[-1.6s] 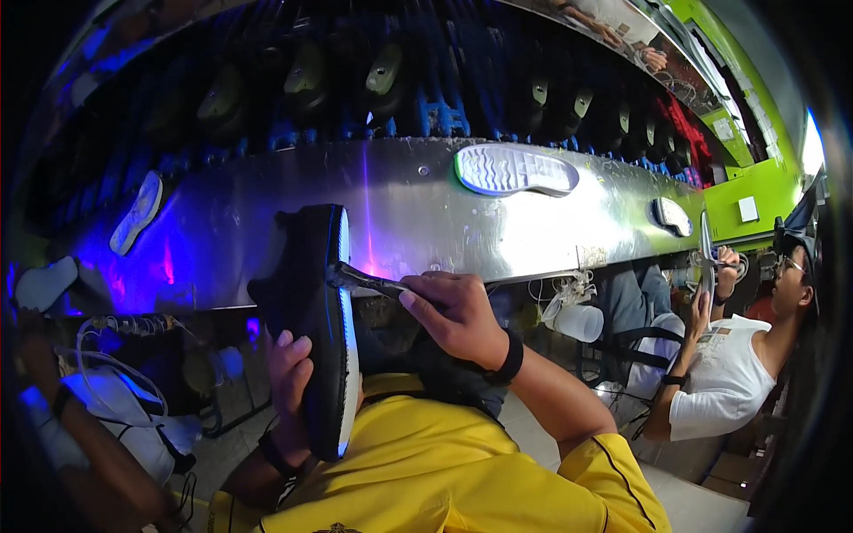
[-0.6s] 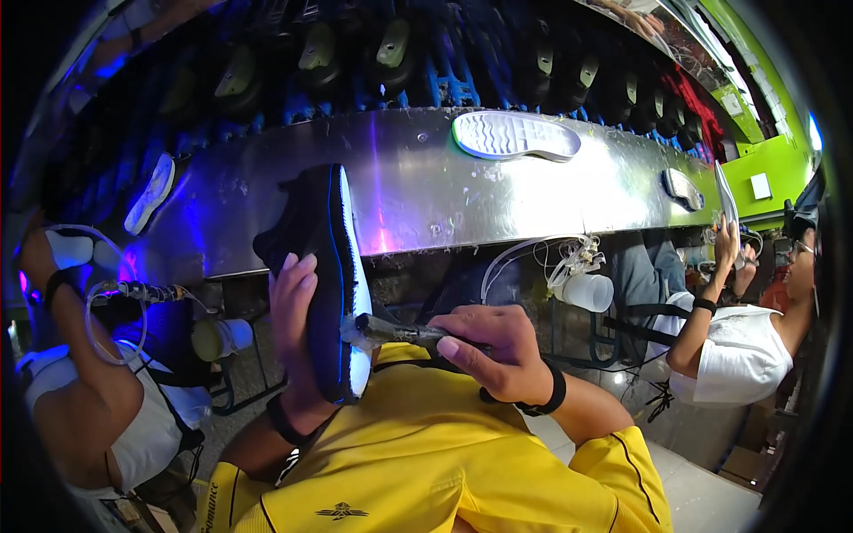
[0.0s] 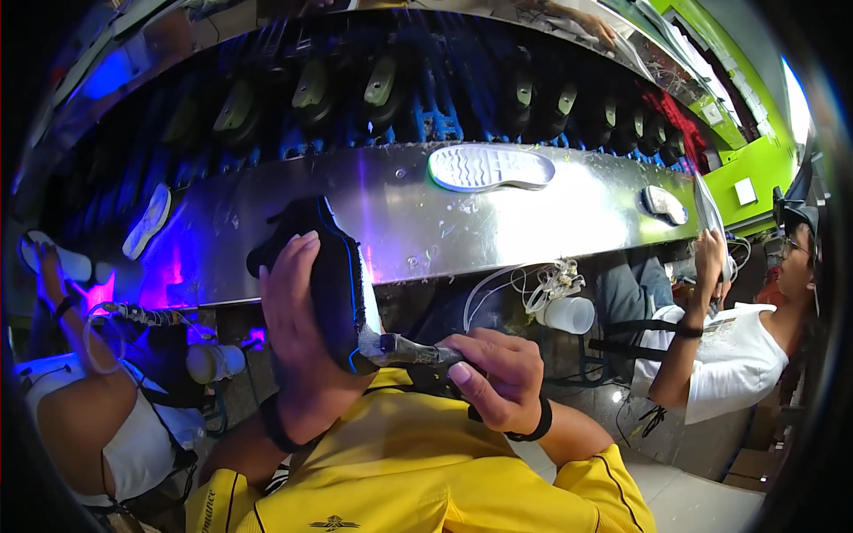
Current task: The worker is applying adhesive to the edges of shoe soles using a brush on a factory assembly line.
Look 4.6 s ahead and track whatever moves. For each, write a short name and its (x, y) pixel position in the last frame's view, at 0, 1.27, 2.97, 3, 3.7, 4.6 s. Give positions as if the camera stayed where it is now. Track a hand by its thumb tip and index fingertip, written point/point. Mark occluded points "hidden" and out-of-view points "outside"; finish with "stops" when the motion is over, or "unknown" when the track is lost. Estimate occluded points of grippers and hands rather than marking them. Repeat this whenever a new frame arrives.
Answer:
dark-handled glue brush: (420, 353) (419, 177) (387, 205) (387, 213) (422, 179) (432, 187)
black shoe upper on last: (331, 282) (334, 176) (323, 265) (320, 265) (338, 277) (341, 280)
left hand: (364, 317)/(316, 243) (353, 231)/(329, 125) (304, 291)/(285, 195) (302, 291)/(284, 195) (328, 341)/(299, 216) (329, 342)/(300, 215)
right hand: (454, 369)/(443, 344) (453, 201)/(447, 172) (414, 234)/(401, 223) (416, 244)/(401, 233) (458, 206)/(450, 194) (466, 218)/(456, 204)

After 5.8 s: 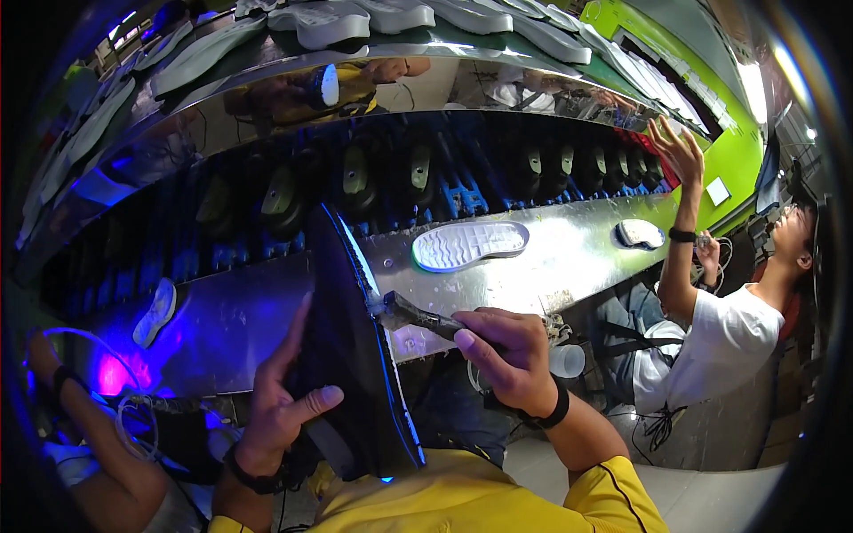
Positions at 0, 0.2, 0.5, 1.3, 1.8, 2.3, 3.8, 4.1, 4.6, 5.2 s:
dark-handled glue brush: (426, 320) (428, 328) (426, 343) (435, 352) (435, 356) (450, 372) (456, 299) (453, 304) (456, 317) (450, 309)
black shoe upper on last: (353, 349) (352, 347) (349, 347) (344, 333) (347, 335) (336, 333) (335, 365) (334, 365) (328, 360) (403, 304)
left hand: (349, 394)/(312, 295) (346, 388)/(309, 291) (340, 376)/(304, 285) (313, 325)/(291, 259) (320, 324)/(302, 260) (301, 309)/(292, 259) (326, 349)/(351, 339) (317, 375)/(351, 373) (320, 386)/(351, 374) (344, 294)/(398, 299)
right hand: (460, 337)/(451, 320) (458, 343)/(450, 329) (460, 356)/(449, 343) (477, 364)/(468, 345) (478, 365)/(471, 345) (495, 376)/(482, 355) (505, 290)/(502, 262) (507, 301)/(490, 265) (497, 320)/(484, 294) (472, 331)/(475, 317)

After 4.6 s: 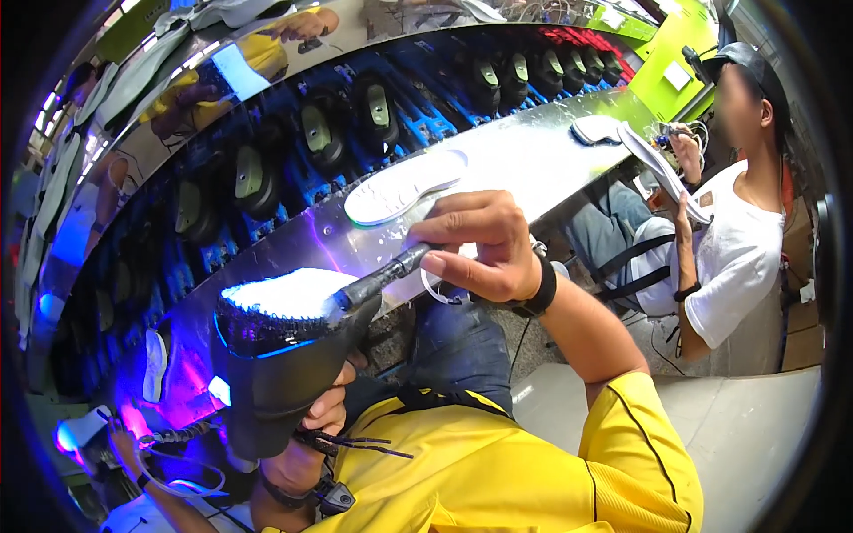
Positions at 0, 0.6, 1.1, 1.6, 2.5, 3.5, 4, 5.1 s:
dark-handled glue brush: (386, 273) (386, 262) (522, 220) (505, 239) (447, 270) (366, 275) (337, 292) (298, 336)
black shoe upper on last: (287, 349) (344, 262) (430, 108) (434, 97) (245, 180) stops
black shoe upper on last: hidden hidden hidden hidden (252, 279) (234, 298) (235, 374) (259, 392)
left hand: (289, 377)/(320, 355) (276, 280)/(338, 265) (439, 89)/(430, 98) (434, 74)/(412, 63) (227, 303)/(225, 285) (260, 343)/(207, 265) (276, 388)/(200, 349) (303, 422)/(255, 413)
right hand: (433, 265)/(414, 238) (419, 281)/(420, 264) (530, 241)/(522, 232) (506, 260)/(502, 248) (459, 303)/(452, 288) (395, 303)/(389, 297) (361, 308)/(366, 302) (315, 340)/(316, 331)

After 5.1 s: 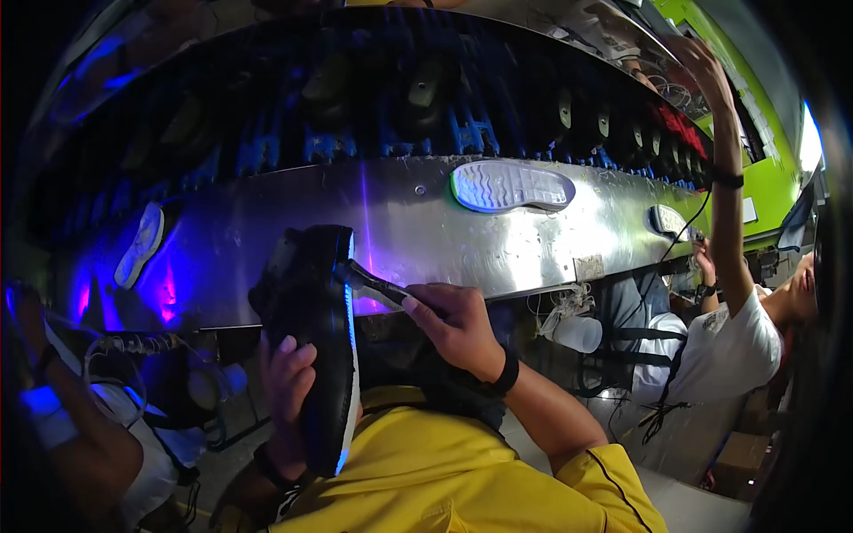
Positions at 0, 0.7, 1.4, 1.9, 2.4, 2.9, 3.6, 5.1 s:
dark-handled glue brush: (384, 288) (378, 315) (396, 368) (419, 393) (458, 384) (514, 321) (443, 208) (417, 226)
black shoe upper on last: (315, 340) (310, 341) (314, 342) (334, 332) (359, 305) (407, 268) (351, 186) (323, 269)
left hand: (352, 391)/(309, 368) (345, 383)/(302, 364) (355, 374)/(305, 346) (386, 362)/(324, 307) (389, 339)/(357, 265) (414, 302)/(404, 208) (368, 244)/(353, 146) (313, 314)/(279, 213)
right hand: (408, 301)/(405, 291) (413, 328)/(408, 322) (430, 386)/(424, 371) (457, 410)/(446, 388) (489, 403)/(483, 376) (547, 354)/(549, 329) (469, 240)/(467, 208) (440, 255)/(434, 242)

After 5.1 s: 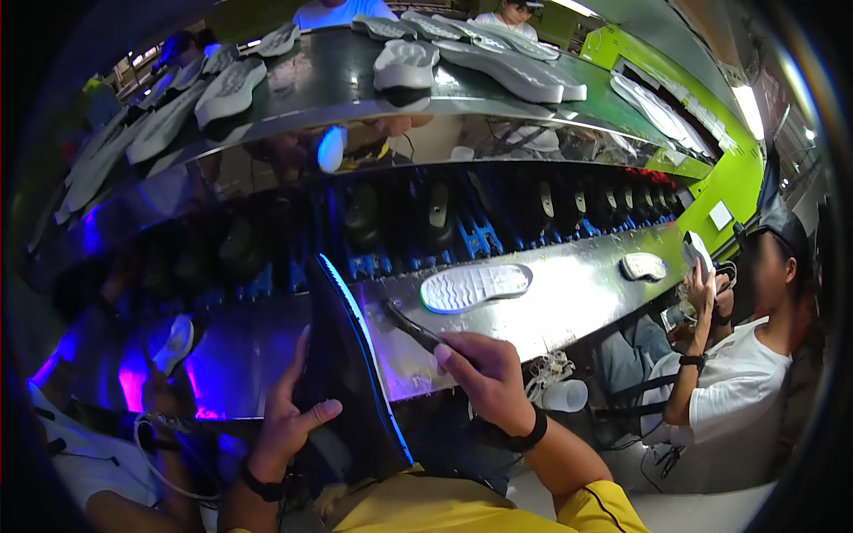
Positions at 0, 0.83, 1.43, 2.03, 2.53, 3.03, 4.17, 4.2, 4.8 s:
dark-handled glue brush: (418, 332) (412, 357) (409, 390) (419, 403) (423, 393) (422, 363) (389, 345) (390, 345) (402, 352)
black shoe upper on last: (349, 370) (353, 382) (341, 370) (332, 366) (326, 366) (340, 374) (313, 385) (314, 385) (306, 380)
left hand: (345, 405)/(309, 328) (344, 419)/(314, 335) (321, 381)/(302, 313) (301, 347)/(297, 302) (290, 329)/(300, 308) (300, 333)/(321, 323) (317, 369)/(350, 359) (317, 371)/(351, 360) (301, 412)/(340, 402)
right hand: (439, 351)/(434, 342) (440, 373)/(434, 358) (444, 402)/(437, 385) (455, 411)/(449, 391) (462, 403)/(457, 383) (468, 369)/(461, 349) (432, 343)/(423, 313) (431, 344)/(423, 315) (434, 359)/(429, 332)

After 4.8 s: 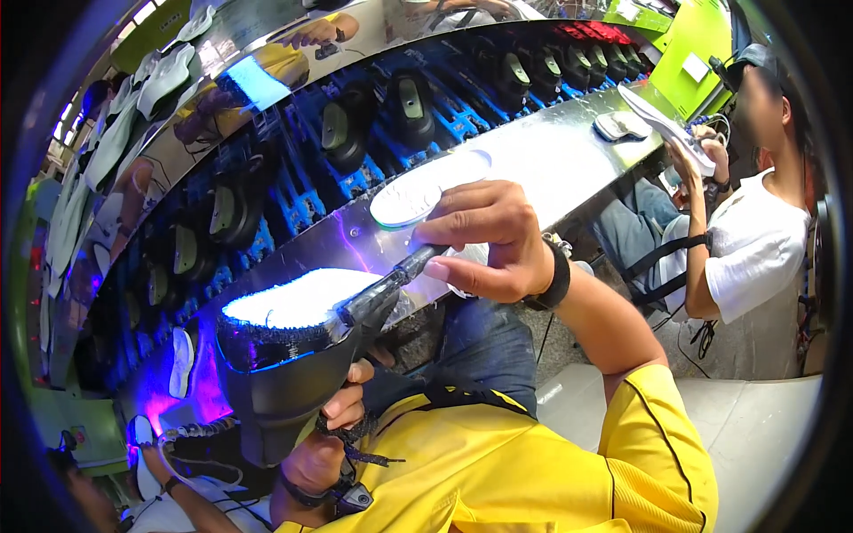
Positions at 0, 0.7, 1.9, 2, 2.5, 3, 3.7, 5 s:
dark-handled glue brush: (396, 277) (431, 255) (534, 232) (538, 235) (517, 253) (403, 267) (423, 269) (329, 305)
black shoe upper on last: (296, 357) (375, 275) hidden hidden hidden hidden hidden hidden
black shoe upper on last: hidden hidden hidden hidden hidden hidden (292, 315) (297, 398)
left hand: (304, 400)/(346, 368) (334, 285)/(390, 261) (393, 91)/(370, 94) (378, 96)/(354, 96) (297, 157)/(297, 144) (257, 365)/(219, 329) (317, 349)/(266, 284) (352, 428)/(296, 415)
right hand: (441, 273)/(423, 239) (464, 269)/(465, 259) (536, 250)/(531, 251) (540, 254)/(534, 257) (515, 279)/(514, 268) (412, 293)/(411, 277) (441, 304)/(437, 280) (347, 312)/(352, 313)

